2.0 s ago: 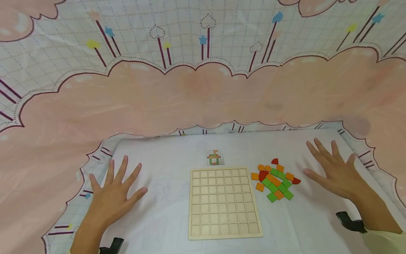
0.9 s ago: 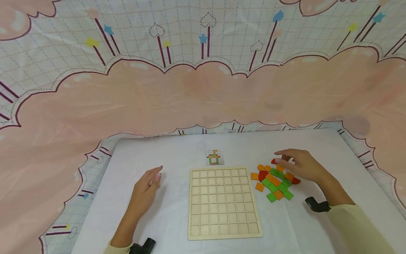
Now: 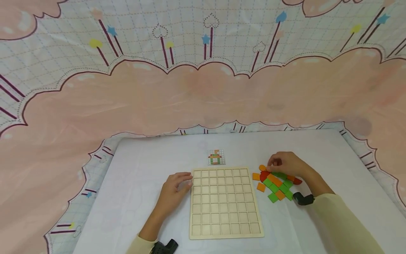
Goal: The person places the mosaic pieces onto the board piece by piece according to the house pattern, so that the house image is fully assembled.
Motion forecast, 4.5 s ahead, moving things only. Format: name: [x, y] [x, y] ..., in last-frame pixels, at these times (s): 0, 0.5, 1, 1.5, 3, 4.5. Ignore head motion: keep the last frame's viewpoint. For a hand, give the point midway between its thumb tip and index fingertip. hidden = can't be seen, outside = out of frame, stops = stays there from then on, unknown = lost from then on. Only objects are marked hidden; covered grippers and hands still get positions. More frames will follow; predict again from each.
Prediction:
orange round mosaic piece: [269, 169] [269, 169] [269, 169] [269, 169] [269, 169] [254, 168]
right hand: [261, 169] [261, 168] [262, 169] [262, 168] [263, 168] [248, 166]

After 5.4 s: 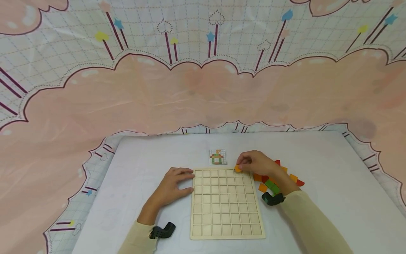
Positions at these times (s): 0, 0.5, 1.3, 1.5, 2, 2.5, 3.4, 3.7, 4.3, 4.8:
orange round mosaic piece: [238, 169] [233, 171] [230, 174] stops
right hand: [231, 166] [226, 168] [222, 172] [223, 170] [236, 160] [254, 164] [257, 169] stops

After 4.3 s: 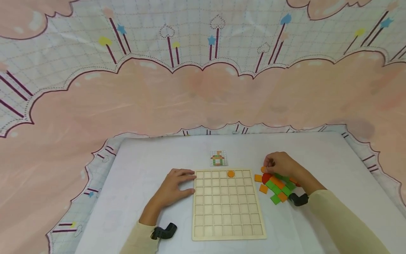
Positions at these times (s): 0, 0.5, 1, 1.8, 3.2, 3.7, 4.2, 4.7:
orange round mosaic piece: [264, 169] [262, 169] [254, 168] [239, 167] [223, 173] stops
right hand: [258, 169] [256, 168] [248, 166] [233, 166] [216, 171] stops

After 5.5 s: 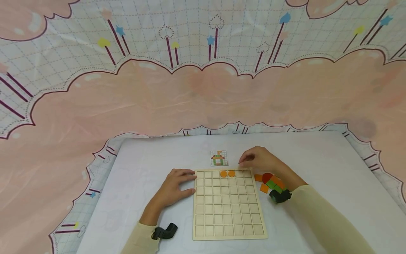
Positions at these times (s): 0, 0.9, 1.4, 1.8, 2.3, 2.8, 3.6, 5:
orange square mosaic piece: [258, 178] [258, 178] [258, 177] [258, 177] [259, 178] [258, 176] [247, 176] [227, 180]
right hand: [233, 166] [251, 174] [252, 178] [252, 178] [252, 177] [250, 175] [241, 175] [222, 177]

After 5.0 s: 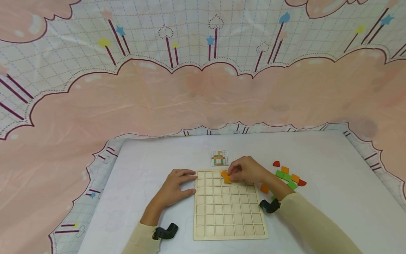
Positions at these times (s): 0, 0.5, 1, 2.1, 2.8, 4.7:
right hand: [222, 177] [220, 180] [219, 180] [219, 181] [224, 179] [268, 166]

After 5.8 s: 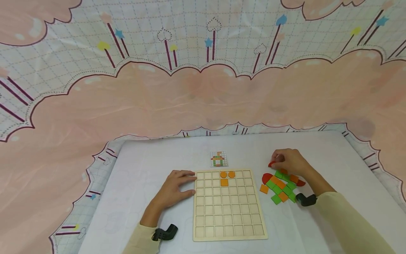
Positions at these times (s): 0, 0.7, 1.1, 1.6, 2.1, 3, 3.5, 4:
red quarter-circle mosaic piece: [271, 164] [251, 168] [241, 171] [232, 174] [223, 182] [212, 189] [210, 191] [209, 192]
right hand: [265, 164] [245, 167] [234, 170] [225, 172] [218, 179] [206, 187] [204, 190] [203, 191]

